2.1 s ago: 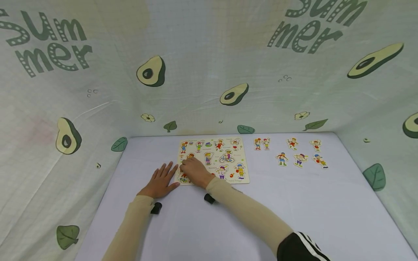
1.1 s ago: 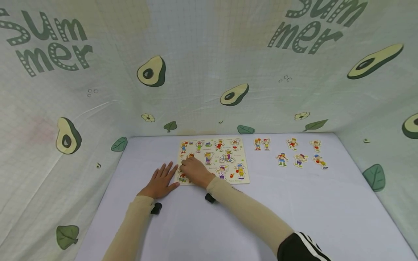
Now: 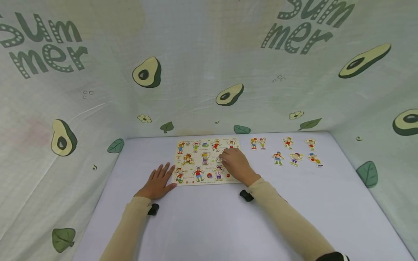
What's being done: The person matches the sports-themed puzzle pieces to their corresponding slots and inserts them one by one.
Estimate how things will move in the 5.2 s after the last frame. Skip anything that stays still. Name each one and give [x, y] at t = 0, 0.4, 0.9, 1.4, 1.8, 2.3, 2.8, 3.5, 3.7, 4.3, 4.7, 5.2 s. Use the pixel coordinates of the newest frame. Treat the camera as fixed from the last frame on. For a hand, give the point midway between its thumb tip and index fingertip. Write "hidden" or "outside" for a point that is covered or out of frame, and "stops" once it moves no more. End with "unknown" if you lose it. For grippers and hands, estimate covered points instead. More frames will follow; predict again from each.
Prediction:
roller skater puzzle piece with red shirt and blue trousers: [278, 158] [278, 158] [278, 158] [278, 158] [278, 158] [278, 158] [273, 159] [247, 165] [239, 167] [219, 171] [208, 172] [200, 173]
right hand: [222, 162] [244, 159] [266, 158] [276, 156] [279, 157] [280, 159] [275, 159] [247, 165] [239, 166] [218, 171] [206, 173] [198, 174]

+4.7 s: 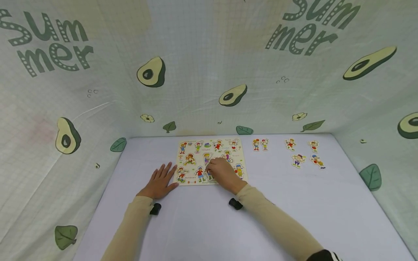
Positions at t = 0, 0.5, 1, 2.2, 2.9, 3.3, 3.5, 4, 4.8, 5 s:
roller skater puzzle piece with red shirt and blue trousers: [210, 173] [202, 173] stops
right hand: [208, 174] [200, 174] [198, 174] [235, 165] [274, 164] [286, 163] [291, 162] [297, 161] [302, 162] [302, 161]

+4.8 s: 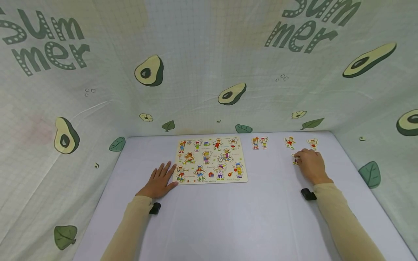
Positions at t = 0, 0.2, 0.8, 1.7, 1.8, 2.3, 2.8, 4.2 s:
child in purple shorts puzzle piece: [298, 159] [298, 159] [292, 160] [258, 161] [255, 162] [240, 168] [228, 171] [221, 172]
right hand: [301, 160] [301, 160] [295, 159] [259, 160] [256, 161] [241, 165] [228, 170] [221, 172]

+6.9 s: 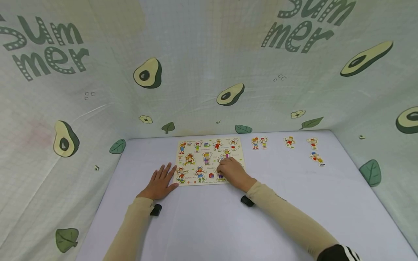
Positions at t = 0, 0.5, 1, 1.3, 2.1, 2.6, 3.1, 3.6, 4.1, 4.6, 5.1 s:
basketball player puzzle piece with blue cap: [317, 158] [317, 158] [317, 158] [317, 158] [317, 158] [317, 158] [317, 158] [317, 158] [303, 159] [275, 161] [255, 166]
right hand: [219, 175] [232, 170] [259, 162] [274, 160] [311, 159] [323, 160] [323, 160] [322, 159] [307, 159] [279, 162] [258, 166]

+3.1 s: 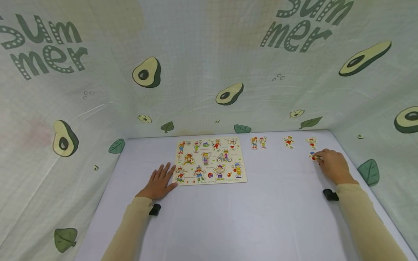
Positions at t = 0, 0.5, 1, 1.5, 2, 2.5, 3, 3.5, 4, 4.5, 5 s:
basketball player puzzle piece with blue cap: [315, 158] [315, 158] [302, 158] [274, 161] [254, 166] [240, 169] stops
right hand: [322, 160] [321, 159] [306, 158] [278, 161] [257, 166] [244, 168] [239, 170] [238, 171] [239, 170] [254, 155] [260, 147]

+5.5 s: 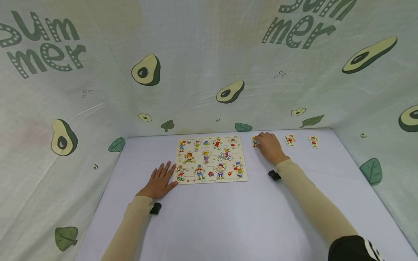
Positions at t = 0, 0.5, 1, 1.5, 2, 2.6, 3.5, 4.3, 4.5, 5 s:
table tennis player puzzle piece with orange hair: [255, 141] [255, 142] [255, 142] [255, 142] [253, 143] [231, 142] [207, 144] [189, 145] [186, 146] [182, 146]
right hand: [259, 143] [259, 142] [258, 141] [258, 141] [256, 142] [232, 141] [207, 145] [188, 147] [186, 147] [183, 147]

